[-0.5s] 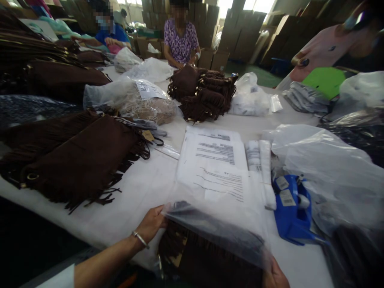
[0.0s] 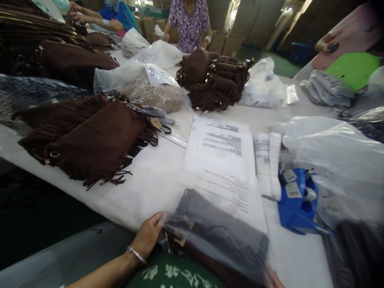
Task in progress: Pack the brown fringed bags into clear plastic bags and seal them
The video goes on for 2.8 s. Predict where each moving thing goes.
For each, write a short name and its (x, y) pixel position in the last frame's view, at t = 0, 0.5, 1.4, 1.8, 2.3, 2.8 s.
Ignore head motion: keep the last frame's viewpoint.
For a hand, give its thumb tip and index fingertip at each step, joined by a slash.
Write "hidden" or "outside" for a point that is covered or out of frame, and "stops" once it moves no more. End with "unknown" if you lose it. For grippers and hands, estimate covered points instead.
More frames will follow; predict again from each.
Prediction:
brown fringed bag: (216, 238) (217, 252) (214, 200) (214, 211) (213, 208) (205, 199)
clear plastic bag: (217, 216) (217, 247) (209, 211) (211, 233) (204, 215) (198, 217)
left hand: (170, 216)/(175, 213) (160, 240)/(163, 218) (156, 221)/(162, 198) (170, 239)/(182, 233) (147, 229)/(169, 225) (139, 222)/(156, 217)

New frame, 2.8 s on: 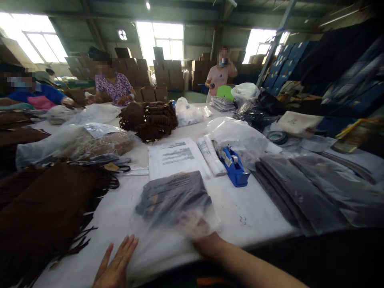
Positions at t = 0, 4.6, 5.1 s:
clear plastic bag: (174, 216) (180, 212) (181, 209)
right hand: (192, 224)/(187, 227) (230, 191)/(230, 191) unknown

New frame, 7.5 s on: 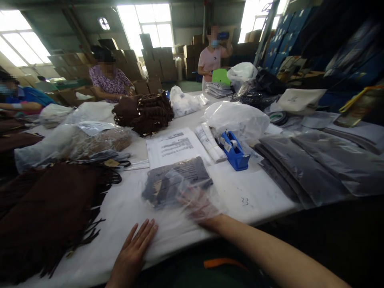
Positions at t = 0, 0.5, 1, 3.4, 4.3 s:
brown fringed bag: (176, 182) (176, 182) (176, 182) hidden (175, 205)
left hand: (134, 249)/(157, 227) (138, 245)/(162, 228) (141, 232)/(152, 221) unknown
right hand: (188, 215)/(179, 199) (199, 226)/(191, 213) (221, 203)/(210, 197) (251, 152)/(253, 143) (197, 189)/(186, 171)

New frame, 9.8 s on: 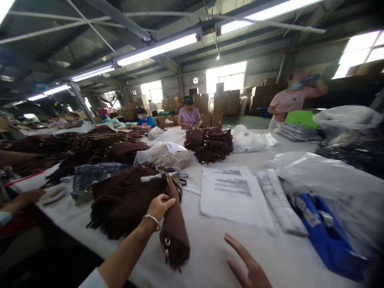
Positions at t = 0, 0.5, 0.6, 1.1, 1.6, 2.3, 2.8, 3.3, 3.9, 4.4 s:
brown fringed bag: (175, 224) (237, 271) (237, 271) (240, 271) (239, 268) (243, 272) (242, 270) (241, 273) (243, 265) (246, 267)
left hand: (176, 199)/(172, 202) outside outside (185, 219)/(183, 222) (163, 227)/(158, 241) outside outside (182, 228)/(186, 221) (183, 272)/(177, 266) (194, 264)/(189, 258)
right hand: (231, 264)/(226, 241) outside outside outside/(203, 270) outside/(203, 270) outside/(204, 270) outside/(207, 284) outside/(199, 268) outside/(209, 270) outside/(218, 273)

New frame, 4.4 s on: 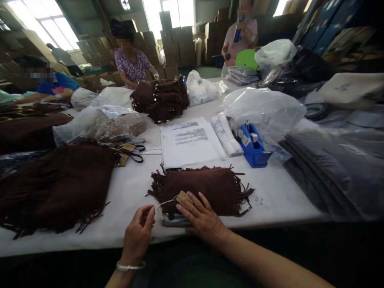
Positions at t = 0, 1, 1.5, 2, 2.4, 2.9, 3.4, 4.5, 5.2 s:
brown fringed bag: (201, 192) (198, 196) (204, 194) (201, 194) (199, 196) (204, 196) (198, 193) (193, 183) (197, 198)
left hand: (156, 212)/(154, 209) (147, 190)/(165, 185) (192, 211)/(198, 197) (218, 215)/(226, 201) (223, 208)/(232, 197) (219, 215)/(233, 206) (185, 208)/(191, 201) (184, 186)/(191, 176) (187, 163)/(188, 160)
right hand: (187, 228)/(179, 207) (194, 219)/(180, 209) (203, 228)/(195, 215) (262, 221)/(248, 216) (261, 216)/(248, 215) (248, 174)/(228, 170) (245, 182)/(228, 184) (205, 180)/(193, 175) (192, 213)/(183, 196)

